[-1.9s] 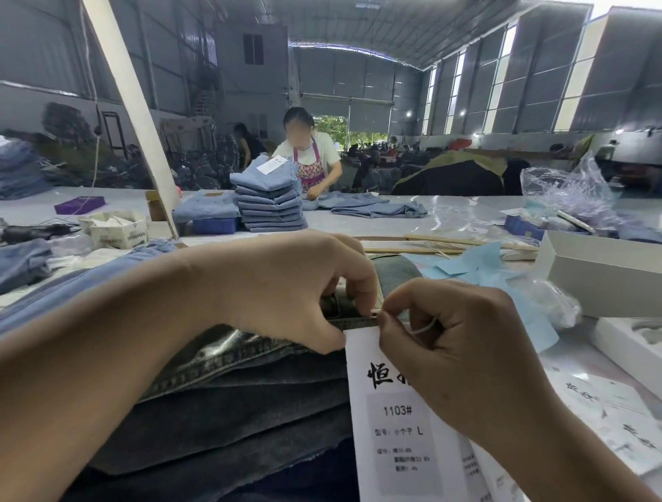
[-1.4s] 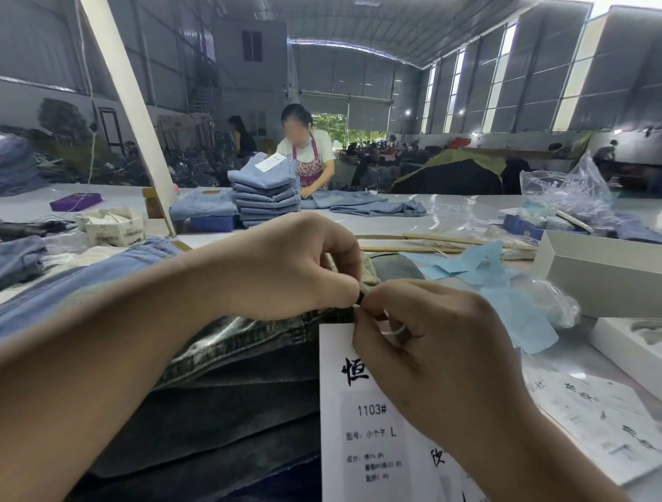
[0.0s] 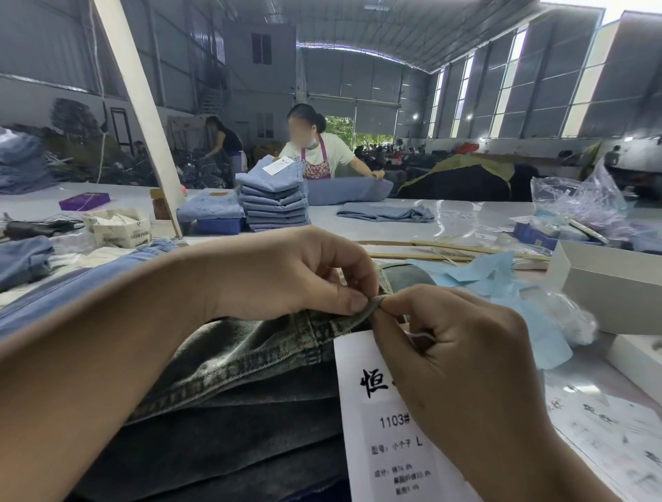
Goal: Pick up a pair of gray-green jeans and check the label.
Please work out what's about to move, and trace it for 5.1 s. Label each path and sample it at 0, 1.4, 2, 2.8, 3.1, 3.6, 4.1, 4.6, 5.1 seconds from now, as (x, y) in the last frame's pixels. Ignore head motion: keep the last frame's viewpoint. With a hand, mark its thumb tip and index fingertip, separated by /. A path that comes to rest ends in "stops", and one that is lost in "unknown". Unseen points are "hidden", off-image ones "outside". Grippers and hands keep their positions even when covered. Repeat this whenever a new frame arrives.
gray-green jeans: (233, 367) (274, 370) stops
white hang tag with string: (398, 435) (423, 398) (429, 423) (426, 420) (418, 422) (413, 425) (408, 425) (401, 430) (397, 434)
left hand: (371, 308)/(378, 309) (368, 230)/(373, 239) (413, 242)/(417, 251) (410, 251)/(414, 254) (406, 255)/(411, 257) (408, 254)/(410, 260) (389, 246)/(397, 246) (401, 250)/(398, 260) (429, 276)/(417, 259)
right hand: (376, 304)/(376, 319) (431, 306)/(435, 314) (433, 268)/(420, 252) (411, 256)/(410, 250) (404, 258)/(405, 260) (406, 253)/(407, 293) (412, 253)/(395, 272) (411, 258)/(398, 284) (422, 268)/(409, 294)

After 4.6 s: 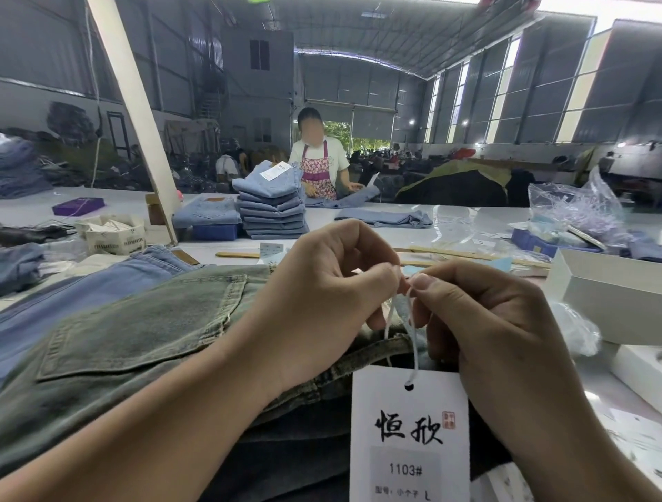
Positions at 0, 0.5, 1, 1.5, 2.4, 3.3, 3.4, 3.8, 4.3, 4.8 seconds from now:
white hang tag with string: (409, 471) (404, 474) (404, 479) (391, 484) (383, 486) (386, 490) (387, 490) (391, 471) (389, 450) (380, 404)
left hand: (405, 269)/(403, 280) (436, 298)/(423, 280) (425, 310)/(410, 290) (428, 314)/(395, 277) (427, 334)/(399, 292) (451, 347)/(415, 313) (451, 350)/(417, 322) (407, 331)/(416, 327) (404, 316)/(396, 315) (381, 316)/(385, 321)
right hand: (416, 279)/(402, 305) (429, 288)/(414, 315) (427, 294)/(413, 316) (414, 298)/(400, 316) (414, 313)/(397, 321) (436, 337)/(438, 353) (436, 344)/(441, 357) (410, 329)/(416, 362) (400, 310)/(395, 329) (388, 307)/(378, 297)

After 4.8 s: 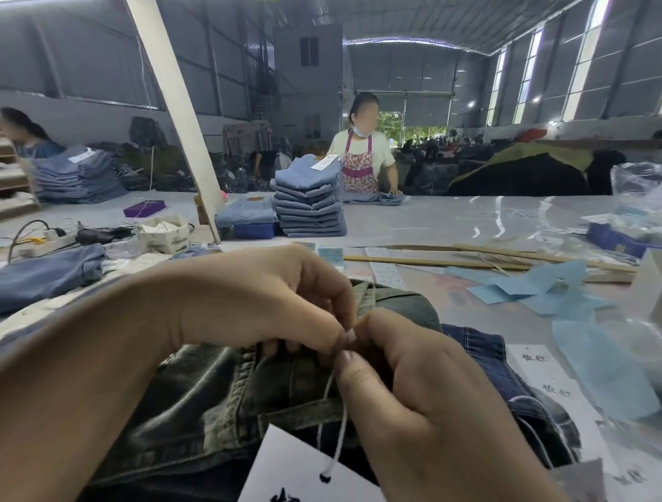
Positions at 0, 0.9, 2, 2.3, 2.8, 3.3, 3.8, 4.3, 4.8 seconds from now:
gray-green jeans: (259, 404) (250, 417) (211, 423) (216, 425) (215, 424) (206, 392) (185, 418) (193, 414) (225, 423)
white hang tag with string: (305, 484) outside outside outside outside outside outside (214, 477) outside
left hand: (346, 352)/(349, 360) (335, 291)/(329, 316) (224, 335)/(240, 340) (234, 336)/(243, 336) (244, 331)/(242, 343) (196, 258)/(203, 284) (255, 343)/(256, 334) (224, 285)/(234, 318) (196, 320)/(197, 341)
right hand: (332, 353)/(338, 331) (311, 335)/(330, 327) (240, 350)/(237, 331) (247, 364)/(251, 358) (226, 414)/(252, 376) (227, 423)/(225, 305) (253, 314)/(272, 263) (177, 370)/(225, 333) (296, 339)/(296, 370)

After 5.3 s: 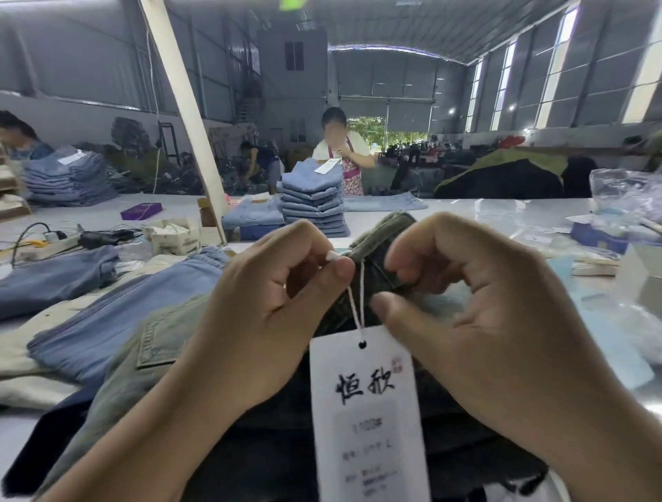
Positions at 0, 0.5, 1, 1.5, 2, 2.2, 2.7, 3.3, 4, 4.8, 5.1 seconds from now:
gray-green jeans: (290, 398) (272, 373) (272, 383) (275, 394) (273, 399) (273, 401) (272, 400) (276, 404) (343, 405) (416, 384) (416, 384)
white hang tag with string: (367, 435) (346, 406) (340, 412) (344, 424) (344, 440) (344, 442) (344, 446) (352, 440) (282, 398) (594, 398) (606, 378)
left hand: (351, 260)/(331, 276) (325, 235)/(317, 271) (329, 253)/(323, 286) (323, 265)/(319, 291) (329, 262)/(337, 293) (330, 266)/(321, 293) (349, 268)/(321, 303) (321, 265)/(318, 298) (321, 225)/(283, 249) (524, 211)/(522, 238) (611, 230)/(602, 244)
right hand: (370, 303)/(389, 287) (320, 258)/(339, 262) (321, 266)/(339, 287) (330, 270)/(337, 292) (325, 281)/(327, 289) (339, 288)/(336, 303) (334, 288)/(347, 309) (336, 295)/(339, 290) (354, 303)/(392, 329) (612, 280)/(635, 295) (647, 291)/(642, 300)

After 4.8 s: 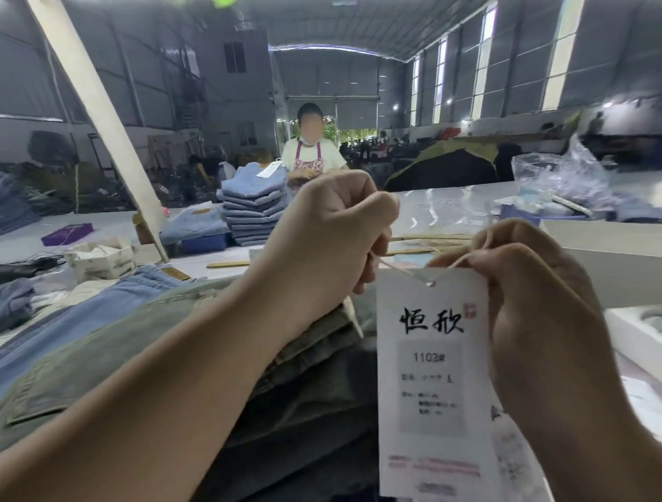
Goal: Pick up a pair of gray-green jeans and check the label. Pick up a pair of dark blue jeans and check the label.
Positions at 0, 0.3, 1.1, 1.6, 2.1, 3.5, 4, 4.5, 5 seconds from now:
gray-green jeans: (279, 378) (279, 378) (279, 378) (279, 378) (279, 378) (279, 378) (350, 368) (262, 391) (236, 400)
white hang tag with string: (432, 381) (489, 351) (635, 423) (577, 405) (609, 424) (633, 409) hidden hidden hidden
left hand: (392, 207)/(382, 235) (488, 215)/(480, 229) (545, 310)/(542, 314) (572, 369)/(570, 356) (554, 389)/(541, 387) unknown
right hand: (461, 266)/(475, 278) (522, 266)/(517, 275) (657, 371)/(649, 375) (604, 375)/(600, 363) (620, 390)/(599, 374) (539, 345)/(539, 348) (344, 272)/(341, 239) (315, 310)/(289, 304) (328, 290)/(361, 273)

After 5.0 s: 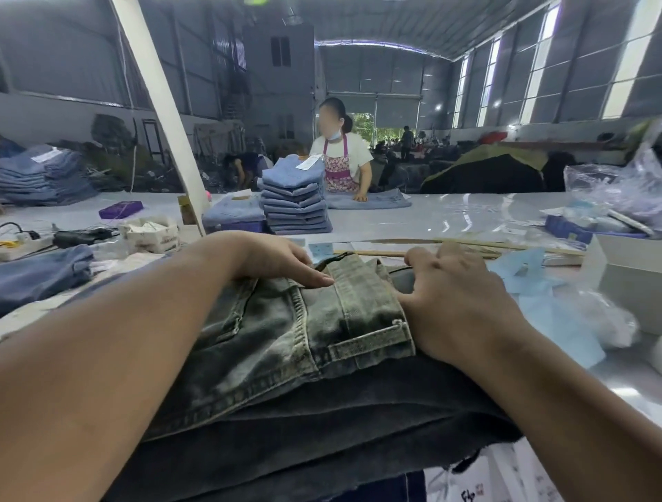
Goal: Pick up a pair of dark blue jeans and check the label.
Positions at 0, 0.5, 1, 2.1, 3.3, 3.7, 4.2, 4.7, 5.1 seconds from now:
gray-green jeans: (279, 367) (284, 367) (283, 375) (241, 303) (114, 330) (139, 321) (140, 353) (118, 331) (127, 354)
left hand: (337, 286)/(316, 287) (330, 291)/(311, 262) (339, 282)/(329, 252) (262, 163)/(251, 152) (43, 214)/(46, 202) (83, 222)/(79, 217) (109, 311)/(65, 320) (77, 254)/(62, 262) (98, 316)/(58, 322)
right hand: (372, 276)/(403, 265) (371, 273)/(395, 227) (381, 270)/(378, 223) (265, 136)/(295, 164) (126, 248)/(143, 258) unknown

